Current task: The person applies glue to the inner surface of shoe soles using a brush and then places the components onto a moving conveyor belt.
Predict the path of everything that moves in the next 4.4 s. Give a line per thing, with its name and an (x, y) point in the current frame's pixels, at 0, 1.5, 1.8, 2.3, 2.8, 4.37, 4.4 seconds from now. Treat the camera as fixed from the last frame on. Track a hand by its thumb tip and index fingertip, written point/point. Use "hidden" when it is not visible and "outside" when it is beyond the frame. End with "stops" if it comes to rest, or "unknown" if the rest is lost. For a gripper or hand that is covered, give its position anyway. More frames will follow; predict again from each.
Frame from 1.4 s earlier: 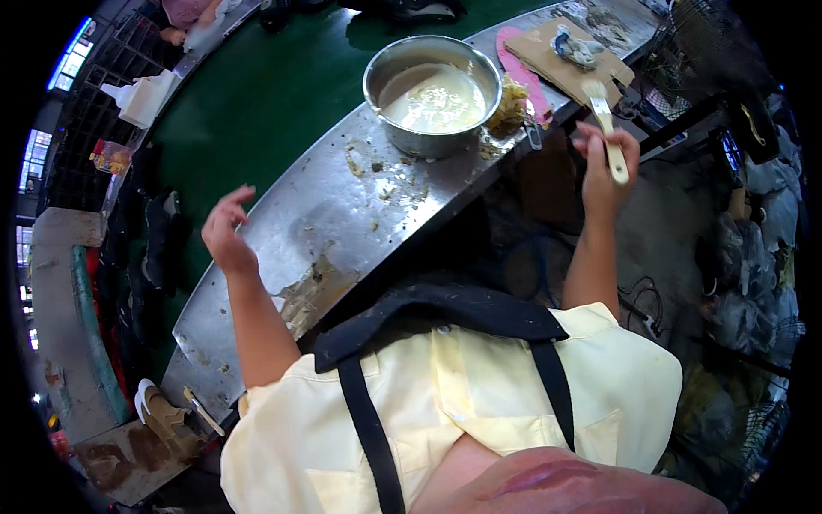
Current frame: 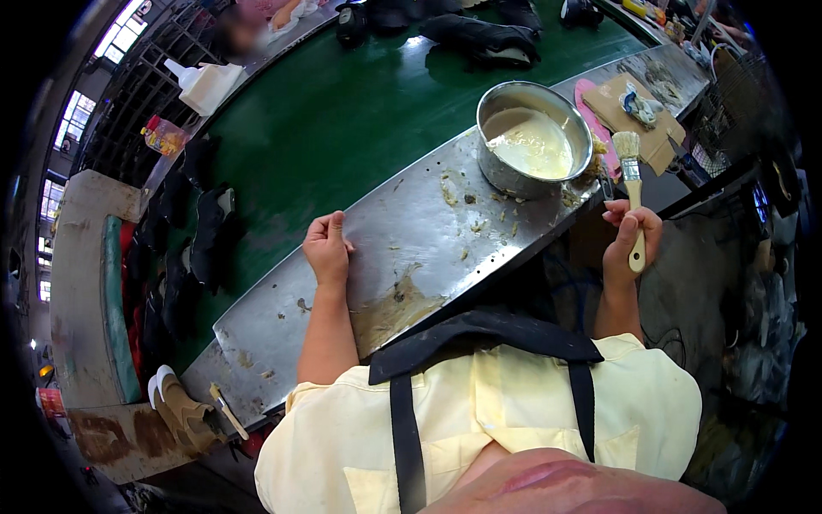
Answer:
wooden-handled glue brush: (632, 195) (476, 225) (477, 220) (480, 217) (483, 220) (472, 227) (472, 226)
left hand: (335, 213)/(342, 218) (330, 214)/(337, 207) (329, 214)/(344, 234) (350, 218)/(347, 220) (317, 210)/(330, 218) (323, 222)/(329, 230) (317, 223)/(325, 231)
right hand: (629, 220)/(630, 212) (472, 249)/(471, 243) (473, 246)/(474, 240) (477, 243)/(476, 237) (479, 244)/(477, 238) (471, 254)/(468, 249) (471, 253)/(468, 249)

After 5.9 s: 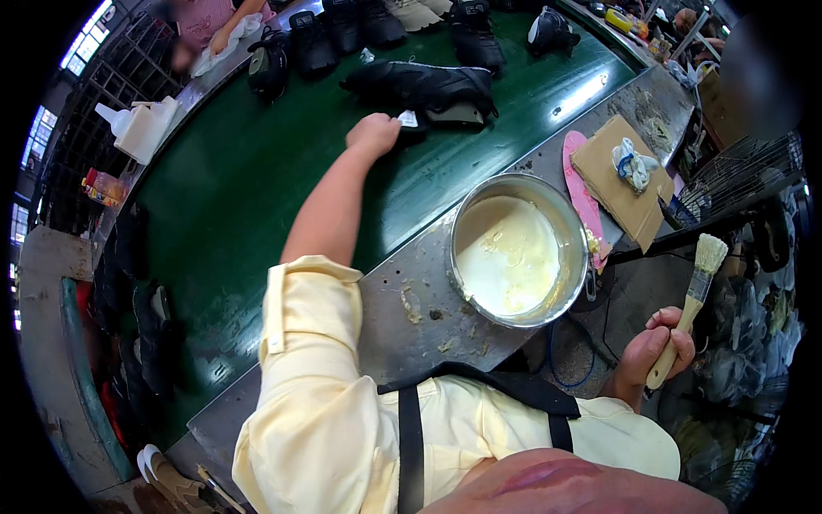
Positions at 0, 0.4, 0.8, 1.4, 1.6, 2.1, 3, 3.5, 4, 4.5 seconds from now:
wooden-handled glue brush: (690, 306) (680, 302) (592, 265) (527, 271) (525, 268) (551, 265) (418, 491) (413, 449) (428, 386) (503, 443)
black shoe with white underside: (421, 93) (298, 198) (294, 189) (278, 206) (247, 216) (318, 374) (363, 382) (371, 380) (371, 382) (362, 375)
left hand: (393, 121)/(386, 127) (238, 222)/(232, 227) (195, 219)/(199, 224) (229, 163)/(234, 184) (196, 184)/(206, 180) (269, 378)/(261, 314) (271, 431)/(316, 331) (282, 427)/(327, 335) (293, 439)/(324, 334) (307, 424)/(317, 323)
right hand: (662, 328)/(674, 332) (660, 328)/(669, 327) (638, 289)/(612, 265) (532, 243)/(524, 267) (524, 241)/(522, 264) (574, 228)/(554, 253) (453, 504)/(438, 481) (501, 492)/(448, 435) (510, 386)/(456, 366) (544, 454)/(517, 437)

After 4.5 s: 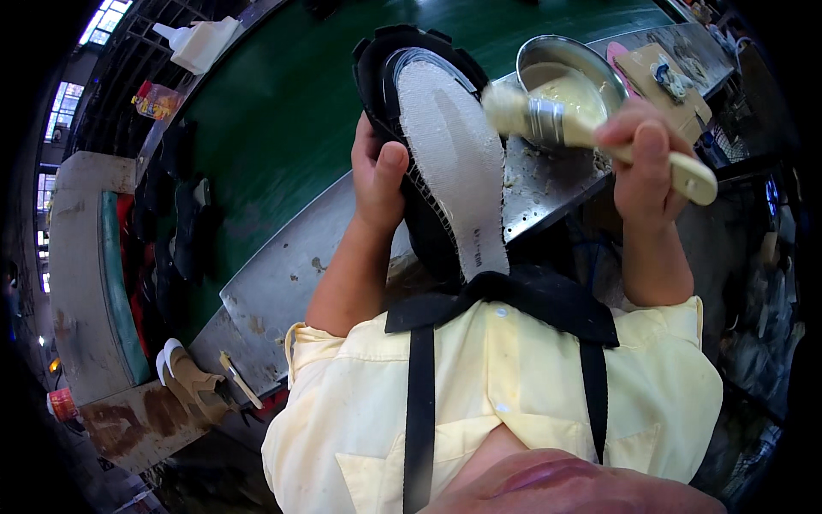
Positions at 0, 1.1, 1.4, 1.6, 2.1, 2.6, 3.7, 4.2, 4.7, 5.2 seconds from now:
wooden-handled glue brush: (591, 136) (509, 31) (463, 106) (475, 182) (559, 71) (602, 177) (466, 74) (596, 160) (649, 179) (706, 191)
black shoe with white underside: (439, 157) (471, 155) (456, 159) (447, 147) (443, 156) (425, 158) (422, 164) (394, 161) (251, 135) (241, 153)
left hand: (391, 148)/(407, 96) (384, 125)/(448, 84) (350, 126)/(419, 90) (339, 138)/(395, 110) (343, 141)/(418, 89) (325, 142)/(385, 96) (321, 152)/(396, 95) (375, 171)/(359, 116) (209, 159)/(228, 156) (262, 110)/(261, 126)
right hand: (630, 130)/(601, 140) (512, 18)/(499, 26) (474, 106)/(474, 111) (499, 196)/(486, 190) (558, 51)/(547, 61) (637, 199)/(617, 182) (493, 108)/(464, 86) (614, 196)/(605, 166) (670, 183)/(661, 173) (731, 207)/(723, 189)

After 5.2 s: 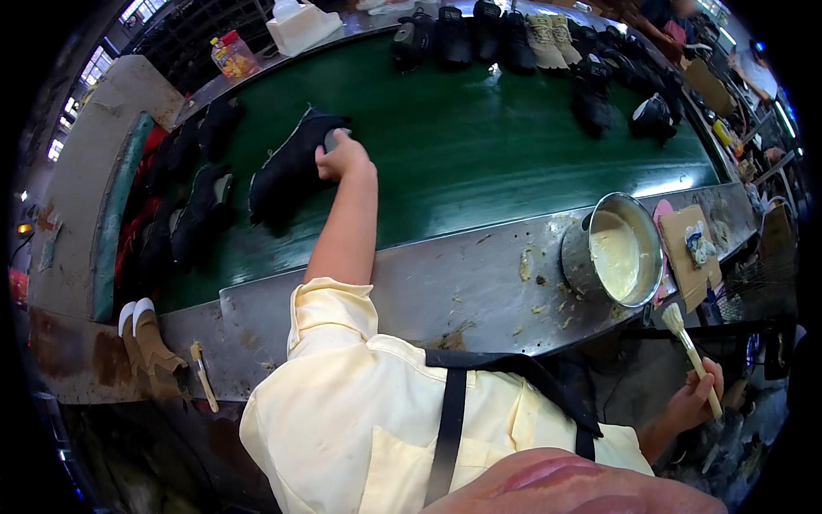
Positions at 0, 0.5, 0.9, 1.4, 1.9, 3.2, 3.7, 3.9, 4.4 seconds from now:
wooden-handled glue brush: (692, 357) (703, 395) (717, 399) (744, 367) (739, 358) (746, 340) (748, 347) (739, 363) (713, 382)
black shoe with white underside: (293, 167) (270, 173) stops
black shoe with white underside: (452, 36) (452, 36) (452, 36) (452, 36) (452, 36) (440, 47) (445, 52) (452, 56) (455, 70)
left hand: (331, 134)/(321, 148) (393, 137)/(379, 130) (396, 91)/(386, 72) (433, 51)/(436, 54) (429, 53)/(423, 59) (429, 60)/(429, 66) (429, 67)/(429, 71) (436, 86)/(434, 93) (427, 90)/(424, 105)
right hand: (708, 374)/(707, 358) (718, 413)/(716, 400) (721, 414)/(735, 409) (747, 383)/(757, 373) (755, 371)/(752, 359) (753, 355)/(761, 346) (752, 361)/(764, 351) (746, 380)/(752, 370) (725, 402)/(725, 390)

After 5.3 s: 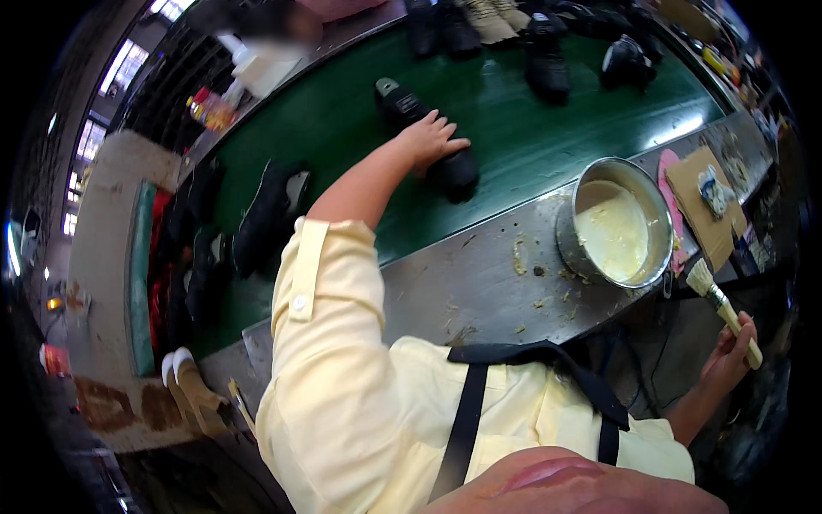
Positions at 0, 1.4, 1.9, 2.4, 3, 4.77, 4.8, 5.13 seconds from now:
wooden-handled glue brush: (726, 312) (624, 226) (662, 240) (672, 207) (582, 330) (623, 222) (619, 213) (577, 194)
black shoe with white underside: (428, 139) (425, 298) (482, 297) (493, 296) (495, 293) (495, 304) stops
left hand: (422, 167)/(466, 138) (356, 254)/(397, 224) (428, 269)/(481, 219) (428, 250)/(502, 221) (426, 257)/(497, 219) (425, 275)/(493, 224) (428, 271)/(496, 223) unknown
right hand: (749, 330)/(744, 315) (635, 201)/(628, 218) (684, 219)/(668, 228) (723, 194)/(698, 195) (619, 298)/(597, 310) (639, 196)/(621, 209) (624, 184)/(608, 197) (610, 165)/(582, 184)

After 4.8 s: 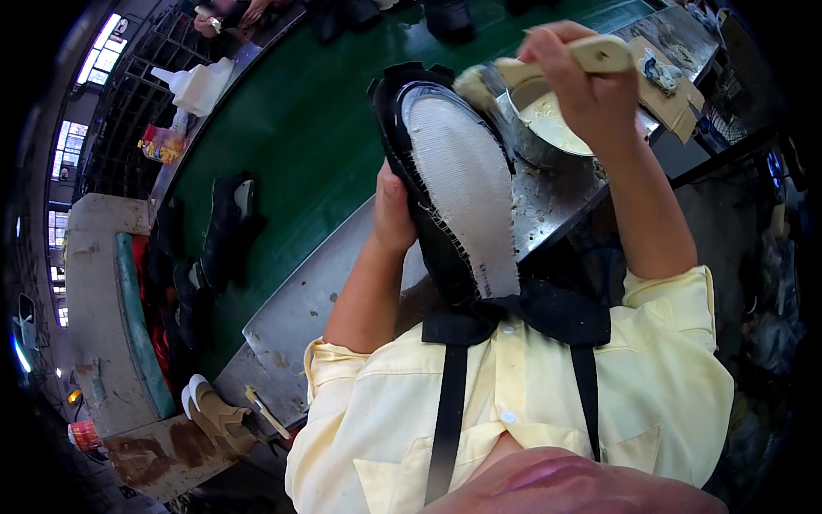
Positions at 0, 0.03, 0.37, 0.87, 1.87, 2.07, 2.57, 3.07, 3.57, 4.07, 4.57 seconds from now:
wooden-handled glue brush: (539, 68) (530, 60) (482, 53) (469, 54) (500, 137) (591, 207) (594, 200) (466, 237) (513, 120) (610, 188) (594, 163)
black shoe with white underside: (450, 184) (454, 183) (455, 185) (456, 189) (413, 195) (407, 195) (405, 193) (414, 174) (438, 193) (327, 174) (275, 170)
right hand: (541, 39)/(533, 60) (521, 32)/(516, 52) (499, 19)/(484, 45) (483, 20)/(464, 42) (604, 71)/(572, 83) (630, 192)/(611, 192) (634, 211)/(612, 200) (507, 269)/(482, 268) (540, 147)/(517, 134) (639, 217)/(631, 200) (611, 198)/(609, 178)

